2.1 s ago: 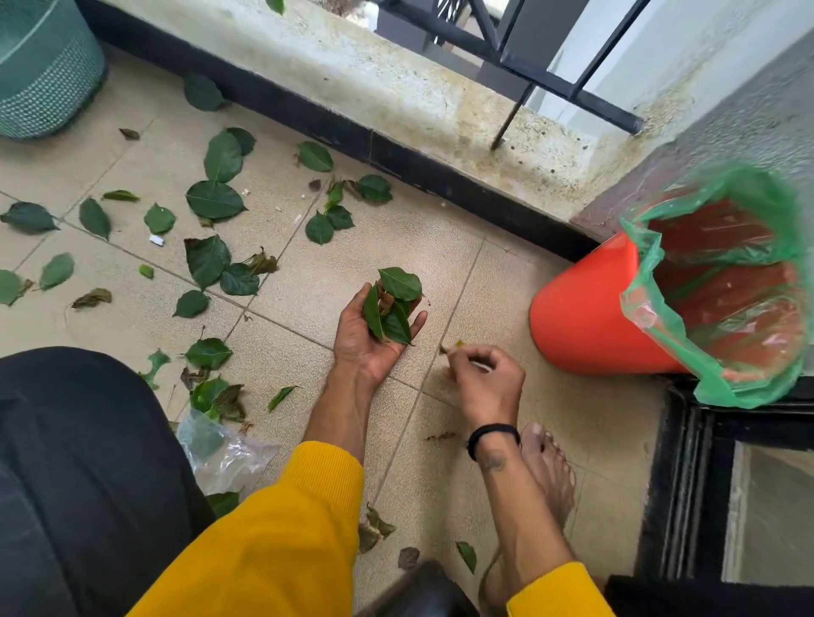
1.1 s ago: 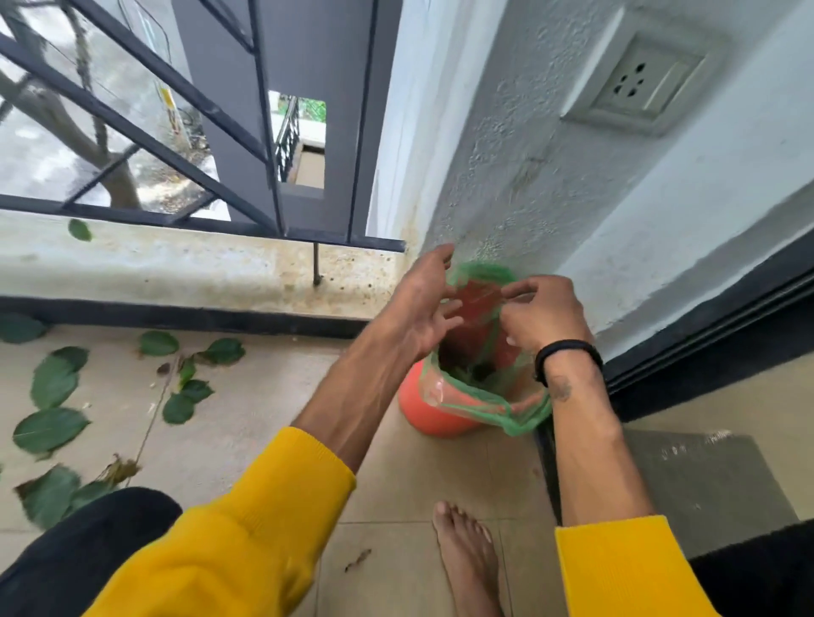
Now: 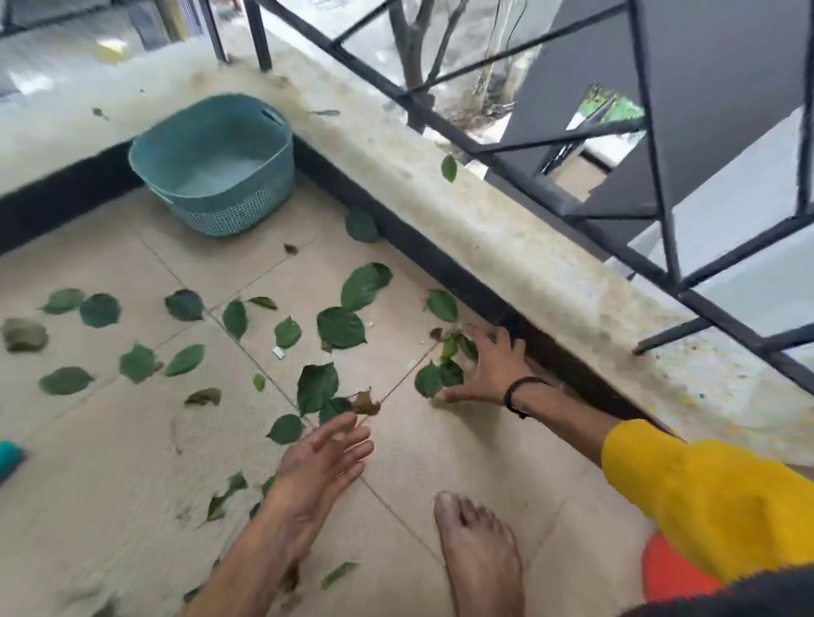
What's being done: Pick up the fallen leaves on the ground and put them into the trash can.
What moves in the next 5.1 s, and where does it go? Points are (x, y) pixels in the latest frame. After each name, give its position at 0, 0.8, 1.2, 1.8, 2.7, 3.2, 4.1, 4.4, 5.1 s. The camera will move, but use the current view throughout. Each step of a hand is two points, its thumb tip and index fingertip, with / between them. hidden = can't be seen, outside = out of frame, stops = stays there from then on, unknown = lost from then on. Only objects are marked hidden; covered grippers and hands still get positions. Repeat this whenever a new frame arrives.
bunch of green leaves: (441, 370) (409, 420) (360, 432) (322, 437) (332, 431) (316, 428) (324, 434) (325, 400) (293, 363)
left hand: (348, 439)/(358, 424) (329, 400)/(363, 395) (345, 399)/(375, 385) (300, 407)/(329, 389) (310, 401)/(339, 384) (295, 401)/(327, 383) (312, 397)/(343, 389) (299, 369)/(327, 354) (274, 335)/(292, 317)
right hand: (433, 401)/(463, 328) (382, 413)/(388, 406) (352, 416)/(348, 386) (414, 363)/(414, 305) (435, 328)/(414, 298) (417, 378)/(421, 349) (307, 417)/(303, 403) (388, 272)/(385, 261) (422, 193)/(441, 184)

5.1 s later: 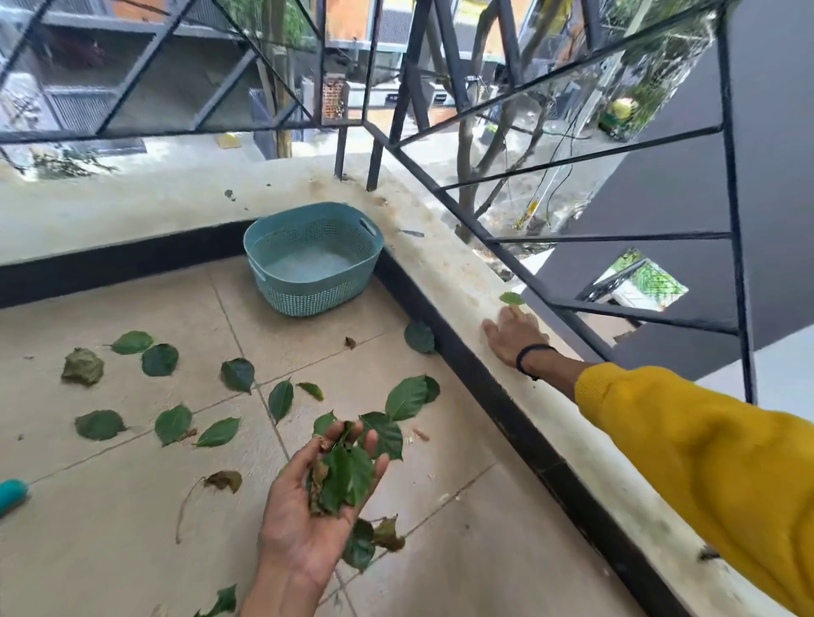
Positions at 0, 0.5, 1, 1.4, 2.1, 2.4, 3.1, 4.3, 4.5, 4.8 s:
bunch of green leaves: (341, 475) (334, 477) (321, 470) (293, 474) (278, 491) (266, 493) (298, 524) (315, 539) (288, 535) (271, 535)
small light green leaf: (511, 299) (501, 304) hidden hidden hidden hidden hidden (342, 565) (331, 582) (325, 609)
round dark green leaf: (418, 336) (418, 336) hidden hidden hidden hidden (405, 381) (313, 503) (266, 499) (153, 502)
left hand: (331, 438)/(353, 423) (320, 439)/(344, 426) (310, 436)/(331, 422) (280, 439)/(302, 422) (265, 454)/(288, 437) (251, 456)/(275, 437) (286, 482)/(308, 467) (297, 508)/(330, 490) (267, 510)/(295, 488) (249, 509)/(274, 488)
right hand: (487, 323)/(503, 317) (508, 305)/(500, 295) (409, 340)/(403, 332) (409, 343)/(412, 330) (414, 349)/(415, 339) (425, 354)/(406, 334) (398, 402)/(404, 360) (337, 464)/(359, 460) (378, 436)/(414, 409) (363, 450)/(398, 422)

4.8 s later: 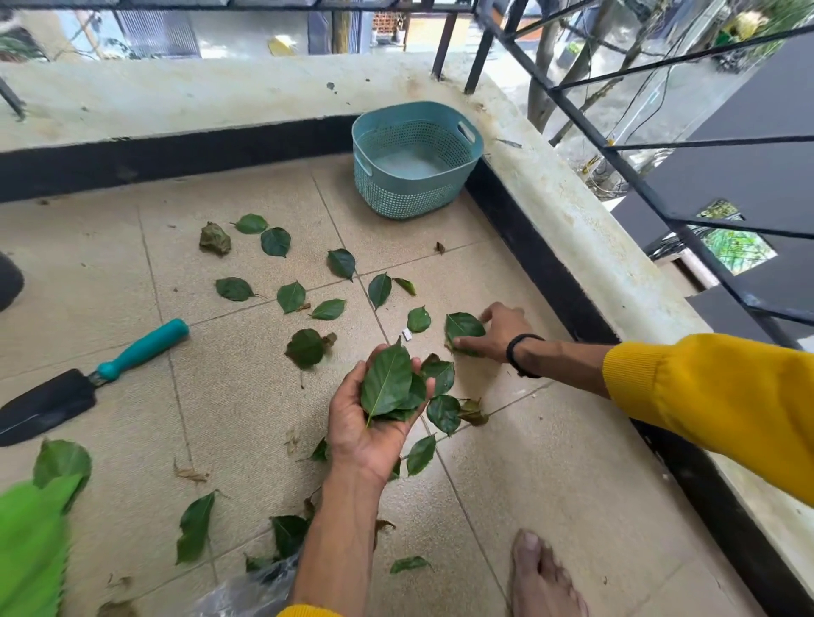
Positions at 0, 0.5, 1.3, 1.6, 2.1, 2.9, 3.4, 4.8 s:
bunch of green leaves: (392, 384) (379, 389) (354, 376) (349, 376) (325, 372) (471, 363) outside hidden
broad dark green leaf: (463, 329) (443, 330) (352, 371) (345, 371) (320, 368) hidden hidden hidden
left hand: (375, 361)/(395, 349) (358, 372)/(376, 357) (335, 358)/(355, 346) (332, 359)/(352, 344) (305, 358)/(328, 341) (461, 329)/(492, 326) outside (359, 437)/(378, 439)
right hand: (453, 341)/(484, 323) (441, 350)/(436, 337) (415, 420)/(411, 366) (416, 415)/(423, 336) (373, 415)/(386, 380) (485, 359)/(490, 350) outside (455, 453)/(486, 423)

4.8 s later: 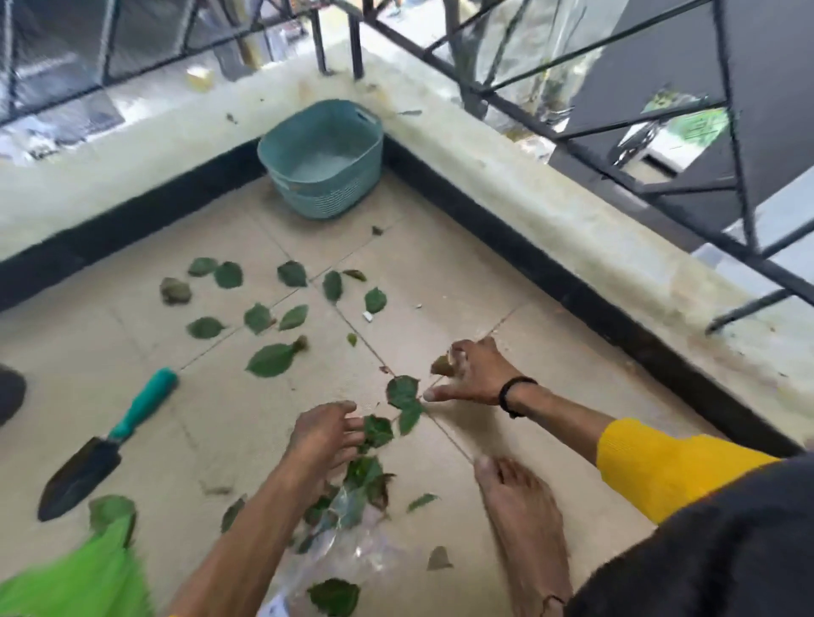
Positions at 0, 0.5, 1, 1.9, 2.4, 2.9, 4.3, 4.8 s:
bunch of green and dry leaves: (376, 430) (364, 429) (354, 419) (320, 396) (307, 391) (310, 385) (276, 426) (284, 421)
left hand: (340, 413)/(357, 411) (354, 424)/(372, 416) (334, 390)/(346, 405) (300, 364)/(317, 350) (291, 366)/(304, 353) (293, 357)/(304, 347) (250, 399)/(262, 420) (259, 395)/(268, 412)
right hand: (425, 401)/(452, 369) (386, 430)/(381, 405) (376, 379)/(380, 372) (309, 350)/(295, 333) (342, 256)/(358, 246) (333, 294)/(343, 287) (335, 375)/(330, 366) (328, 361)/(313, 338)

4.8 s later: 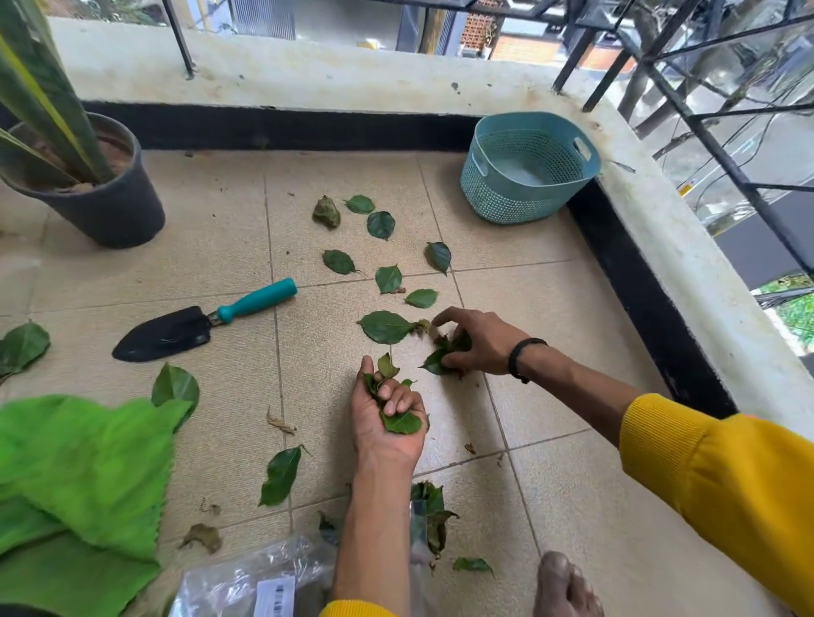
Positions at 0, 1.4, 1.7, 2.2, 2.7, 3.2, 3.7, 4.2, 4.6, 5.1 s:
bunch of green and dry leaves: (394, 399) (413, 399) (422, 396) (416, 382) (432, 398) outside outside hidden hidden hidden
left hand: (374, 357)/(380, 381) (393, 354)/(400, 373) (402, 351)/(410, 367) (397, 338)/(407, 351) (422, 354)/(431, 370) outside unknown
right hand: (445, 360)/(438, 329) (467, 359)/(472, 354) (458, 356)/(458, 351) (455, 395)/(451, 356) (473, 387)/(477, 375) outside unknown

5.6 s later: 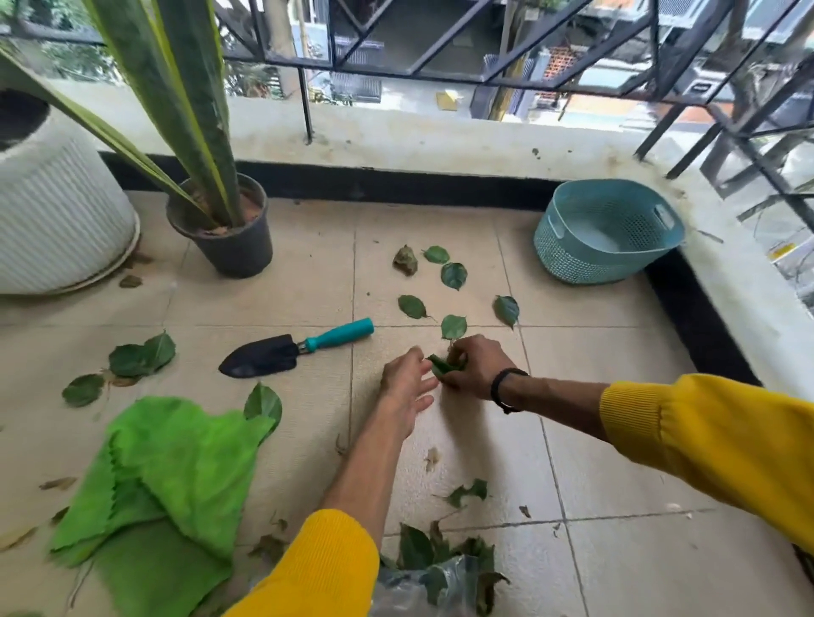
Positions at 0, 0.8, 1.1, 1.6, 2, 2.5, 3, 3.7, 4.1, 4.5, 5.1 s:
bunch of green leaves: (445, 364) (406, 364) (382, 373) (361, 372) (372, 375) (380, 380) (374, 369) (344, 375) (352, 374) (341, 384) (347, 385)
dark blue-green leaf: (506, 310) (506, 310) (503, 304) (483, 323) (467, 338) (433, 355) (388, 378) (358, 383) (365, 381) (355, 391) (361, 392)
crumpled dry leaf: (404, 261) (404, 261) (404, 261) (404, 261) (404, 261) (404, 261) (404, 261) (402, 260) (420, 261) (396, 277) (390, 290)
left hand: (421, 355)/(425, 358) (394, 338)/(422, 329) (370, 345)/(395, 337) (348, 347)/(372, 338) (360, 350)/(384, 342) (372, 345)/(396, 337) (358, 347)/(378, 335) (326, 351)/(348, 339) (329, 352)/(352, 339) (320, 364)/(343, 349) (326, 367)/(347, 352)
right hand: (444, 376)/(452, 365) (472, 279)/(474, 276) (486, 319)/(510, 286) (442, 354)/(427, 329) (467, 341)/(463, 341) (383, 354)/(372, 349) (451, 280)/(455, 258) (401, 283)/(395, 263) (431, 277)/(422, 277) (372, 331)/(396, 301) (386, 310)/(385, 304)

